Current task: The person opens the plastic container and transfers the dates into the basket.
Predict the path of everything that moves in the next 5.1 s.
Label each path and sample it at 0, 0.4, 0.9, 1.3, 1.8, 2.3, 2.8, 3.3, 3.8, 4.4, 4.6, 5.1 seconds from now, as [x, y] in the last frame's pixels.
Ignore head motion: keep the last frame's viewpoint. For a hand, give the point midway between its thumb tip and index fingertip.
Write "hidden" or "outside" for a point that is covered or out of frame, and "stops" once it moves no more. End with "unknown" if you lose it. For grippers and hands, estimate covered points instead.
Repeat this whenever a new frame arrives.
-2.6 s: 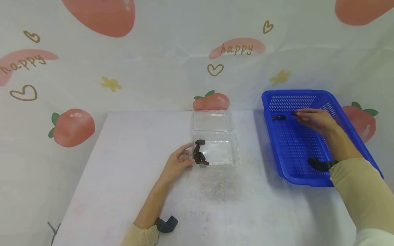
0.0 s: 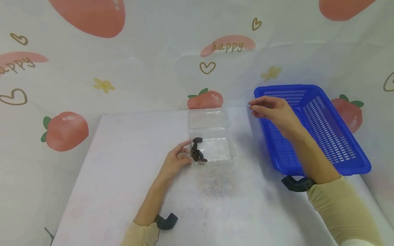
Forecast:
dark brown date: [198, 140] [198, 140] [198, 140] [198, 140] [198, 140] [196, 140] [196, 141] [198, 142] [206, 135] [233, 115] [241, 112] [267, 100]
right hand: [250, 105] [228, 118] [211, 128] [203, 133] [199, 139] [196, 142] [194, 144] [199, 142] [208, 132] [235, 112] [243, 108] [268, 98]

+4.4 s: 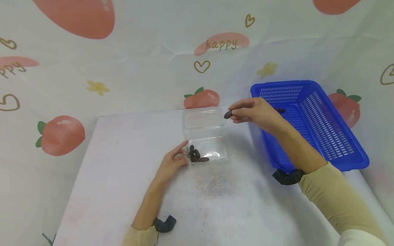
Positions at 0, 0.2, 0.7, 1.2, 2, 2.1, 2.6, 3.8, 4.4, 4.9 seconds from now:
dark brown date: [228, 114] [236, 111] [262, 99] [269, 105] [266, 114] stops
right hand: [231, 111] [239, 107] [264, 96] [273, 103] [269, 113] [269, 114] [271, 111] [249, 100] [222, 122] [206, 141]

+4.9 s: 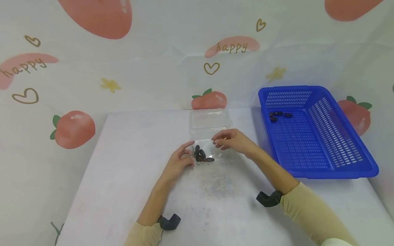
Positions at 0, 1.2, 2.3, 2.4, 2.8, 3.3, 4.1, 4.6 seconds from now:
dark brown date: [209, 160] [206, 161] [212, 144] [217, 141] [231, 132] [248, 123] [275, 111] [281, 112]
right hand: [212, 141] [205, 162] [211, 144] [214, 142] [230, 132] [248, 122] [278, 109] [286, 110]

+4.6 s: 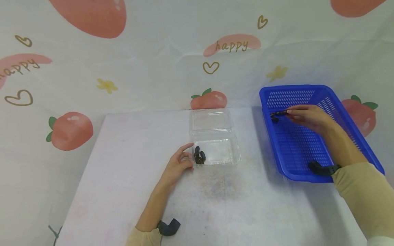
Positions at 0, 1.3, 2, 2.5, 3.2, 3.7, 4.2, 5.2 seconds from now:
right hand: [288, 110] [290, 118] [289, 108] [268, 112] [237, 134] [218, 145] [206, 150] [203, 156]

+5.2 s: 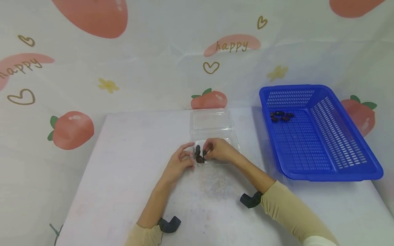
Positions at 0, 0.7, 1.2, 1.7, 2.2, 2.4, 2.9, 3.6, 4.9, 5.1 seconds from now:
dark brown date: [205, 153] [209, 148] [220, 134] [240, 123] [265, 113] [277, 109] [291, 104] [297, 114] [294, 121] [294, 121]
right hand: [203, 155] [208, 148] [219, 136] [241, 124] [267, 111] [279, 107] [294, 101] [301, 111] [301, 115] [299, 108]

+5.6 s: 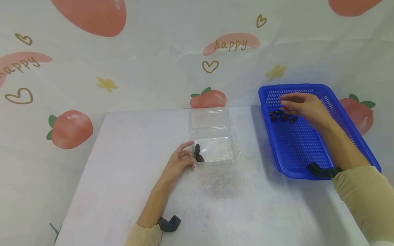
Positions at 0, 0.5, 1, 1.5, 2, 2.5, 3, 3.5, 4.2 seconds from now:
dark brown date: [197, 148] [197, 148] [197, 148] [197, 148] [197, 148] [196, 151] [199, 149] [210, 141] [244, 115]
right hand: [282, 100] [256, 109] [227, 126] [204, 140] [197, 148] [194, 153] [197, 151] [208, 142] [244, 114]

